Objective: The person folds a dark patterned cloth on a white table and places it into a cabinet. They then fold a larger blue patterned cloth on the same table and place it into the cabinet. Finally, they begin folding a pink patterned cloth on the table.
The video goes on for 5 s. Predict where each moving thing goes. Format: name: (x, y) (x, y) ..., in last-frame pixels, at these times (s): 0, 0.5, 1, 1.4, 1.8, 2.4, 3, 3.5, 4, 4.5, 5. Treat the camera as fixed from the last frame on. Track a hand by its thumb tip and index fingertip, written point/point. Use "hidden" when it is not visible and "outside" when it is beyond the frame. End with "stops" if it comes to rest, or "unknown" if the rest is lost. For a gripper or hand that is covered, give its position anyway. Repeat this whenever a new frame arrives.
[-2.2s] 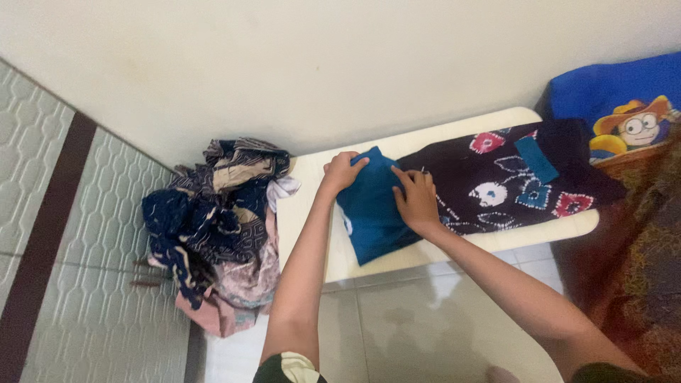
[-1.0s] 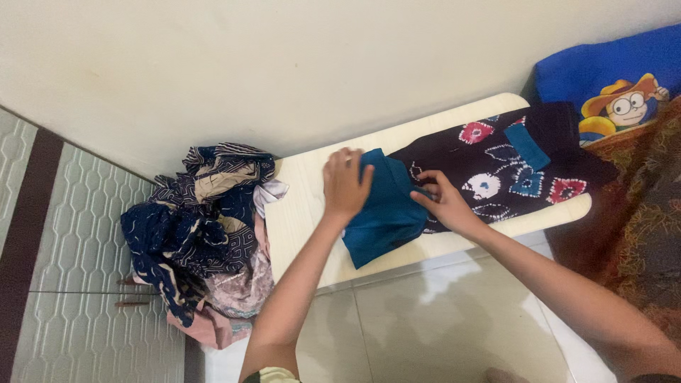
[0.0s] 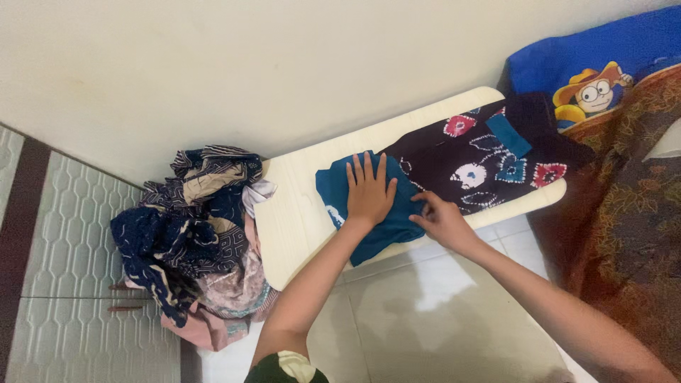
dark purple and teal floral cloth: (455, 176) (457, 175) (451, 174) (448, 172) (451, 171) (451, 175) (425, 193) (431, 184) (432, 187) (430, 185) (427, 184)
left hand: (395, 180)/(381, 154) (323, 170)/(323, 163) (309, 169)/(305, 166) (355, 189)/(340, 169) (347, 190)/(329, 173) (352, 202)/(331, 180) (355, 179)/(333, 157) (388, 189)/(373, 159) (391, 188)/(382, 167) (343, 166)/(343, 173) (382, 193)/(370, 172)
right hand: (410, 219)/(413, 200) (375, 154)/(373, 142) (369, 152)/(366, 146) (354, 163)/(352, 151) (358, 185)/(362, 158) (367, 191)/(367, 165) (359, 142)/(334, 165) (401, 147)/(396, 147) (390, 175)/(389, 156) (384, 182)/(384, 160) (385, 182)/(382, 158)

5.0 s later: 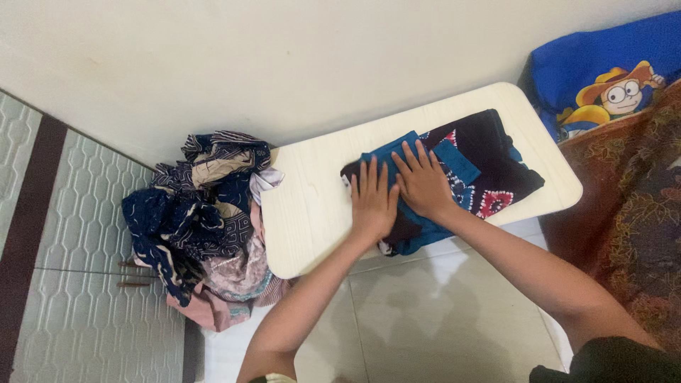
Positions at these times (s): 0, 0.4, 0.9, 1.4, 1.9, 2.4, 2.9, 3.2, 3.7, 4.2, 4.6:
dark purple and teal floral cloth: (442, 181) (440, 181) (441, 181) (441, 181) (430, 179) (400, 175) (386, 152) (391, 147) (406, 153) (400, 158) (400, 160)
left hand: (393, 188)/(382, 165) (402, 211)/(383, 183) (384, 179)/(363, 157) (380, 173)/(361, 152) (377, 172)/(338, 152) (341, 146)/(345, 146) (366, 129)/(359, 106) (397, 136)/(378, 104) (421, 156)/(399, 128) (408, 165)/(388, 138) (401, 171)/(382, 145)
right hand: (397, 176)/(395, 151) (399, 177)/(398, 152) (401, 172)/(404, 148) (397, 178)/(407, 150) (391, 177)/(401, 148) (364, 168)/(373, 147) (392, 135)/(371, 136) (400, 137)/(387, 139) (433, 113)/(427, 122) (408, 135)/(412, 114) (402, 146)/(409, 123)

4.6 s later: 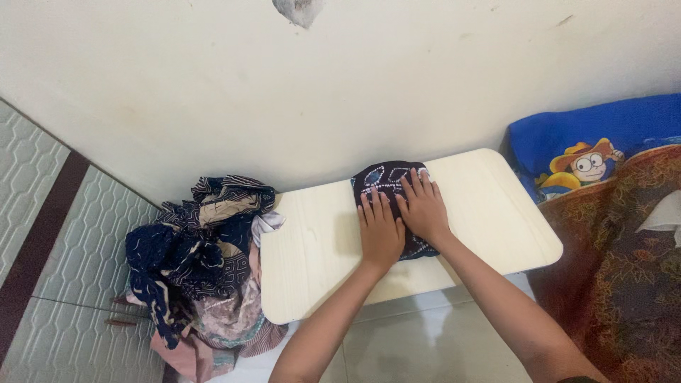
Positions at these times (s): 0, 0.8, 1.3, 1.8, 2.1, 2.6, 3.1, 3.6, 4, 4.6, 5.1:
dark purple and teal floral cloth: (397, 210) (390, 229) (386, 229) (387, 214) (386, 212) (386, 214) (382, 215) (371, 183) (370, 205) (369, 206) (367, 211)
left hand: (398, 219)/(381, 195) (346, 194)/(342, 190) (328, 203)/(327, 215) (350, 199)/(345, 183) (364, 202)/(359, 184) (360, 205)/(344, 186) (345, 203)/(348, 206) (327, 198)/(325, 181) (325, 215)/(332, 214) (367, 215)/(351, 191) (378, 246)/(347, 212)
right hand: (399, 197)/(405, 177) (379, 226)/(371, 203) (355, 236)/(366, 208) (369, 210)/(369, 190) (372, 204)/(384, 181) (401, 187)/(422, 171) (409, 193)/(422, 196) (411, 180)/(408, 165) (423, 200)/(411, 198) (373, 207)/(370, 184) (375, 230)/(377, 199)

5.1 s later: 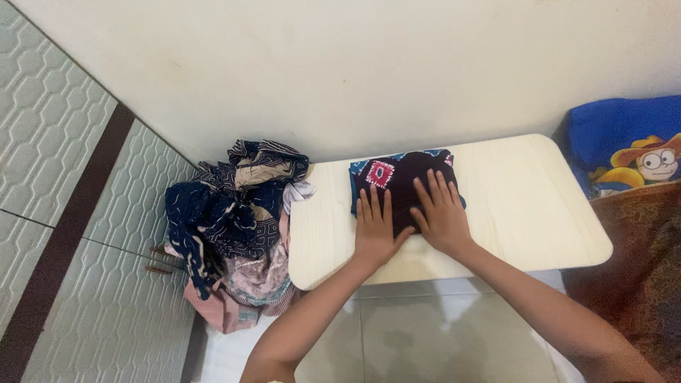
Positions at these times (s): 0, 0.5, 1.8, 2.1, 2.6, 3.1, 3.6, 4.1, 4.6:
dark purple and teal floral cloth: (405, 191) (405, 187) (403, 225) (403, 228) (388, 217) (226, 215) outside hidden hidden
left hand: (412, 228)/(384, 191) (382, 226)/(388, 201) (393, 209)/(383, 186) (372, 219)/(343, 198) (350, 211)/(350, 202) (165, 258)/(113, 249) outside unknown
right hand: (412, 211)/(418, 180) (420, 232)/(410, 193) (406, 201)/(406, 182) (421, 203)/(434, 179) (414, 200)/(420, 181) (273, 185)/(260, 159) (55, 181)/(16, 131) outside unknown

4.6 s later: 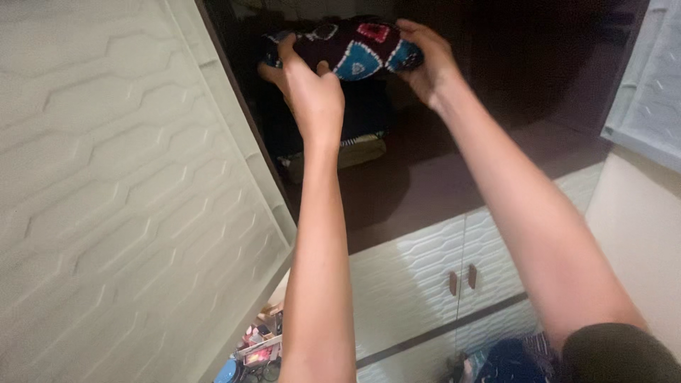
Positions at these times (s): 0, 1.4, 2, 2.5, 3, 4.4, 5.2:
dark purple and teal floral cloth: (346, 49) (302, 83) (306, 70) (321, 65) (322, 61) hidden hidden
navy blue patterned cloth: (509, 362) (509, 362) (509, 362) (509, 362) (509, 362) (509, 362) (626, 322)
left hand: (320, 64)/(288, 34) (301, 82)/(293, 85) (303, 67)/(291, 72) (308, 60)/(294, 75) (311, 56)/(293, 68) (570, 152)/(552, 131) (617, 315)/(599, 279)
right hand: (408, 36)/(399, 19) (314, 66)/(320, 73) (317, 58)/(318, 46) (341, 62)/(349, 53) (359, 60)/(367, 50) (645, 162)/(651, 121) (674, 350)/(678, 333)

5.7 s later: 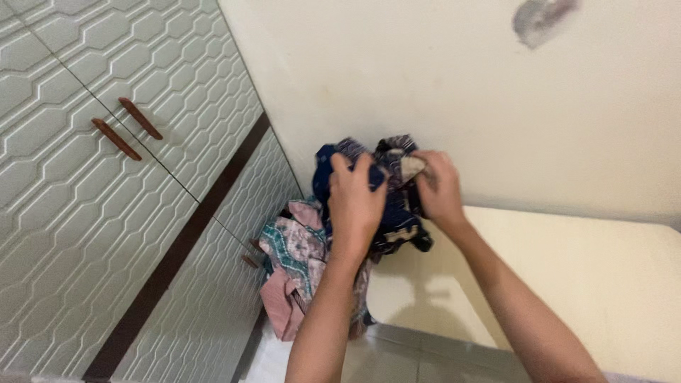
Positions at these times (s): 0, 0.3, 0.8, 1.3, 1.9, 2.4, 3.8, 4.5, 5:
navy blue patterned cloth: (375, 197) (434, 202) (479, 233) (480, 250) (474, 265) (521, 256) (511, 279) (508, 288) (504, 289)
left hand: (385, 180)/(368, 162) (474, 186)/(457, 170) (471, 220)/(464, 208) (462, 222)/(450, 227) (506, 284)/(485, 251) (507, 285)/(496, 255) (461, 229)/(459, 215) (459, 272)/(450, 259) (458, 247)/(443, 238)
right hand: (423, 174)/(415, 153) (505, 174)/(498, 149) (600, 216)/(591, 199) (576, 219)/(562, 211) (509, 247)/(508, 238) (610, 215)/(614, 213) (528, 250)/(518, 231) (538, 242)/(536, 232) (510, 253)/(506, 251)

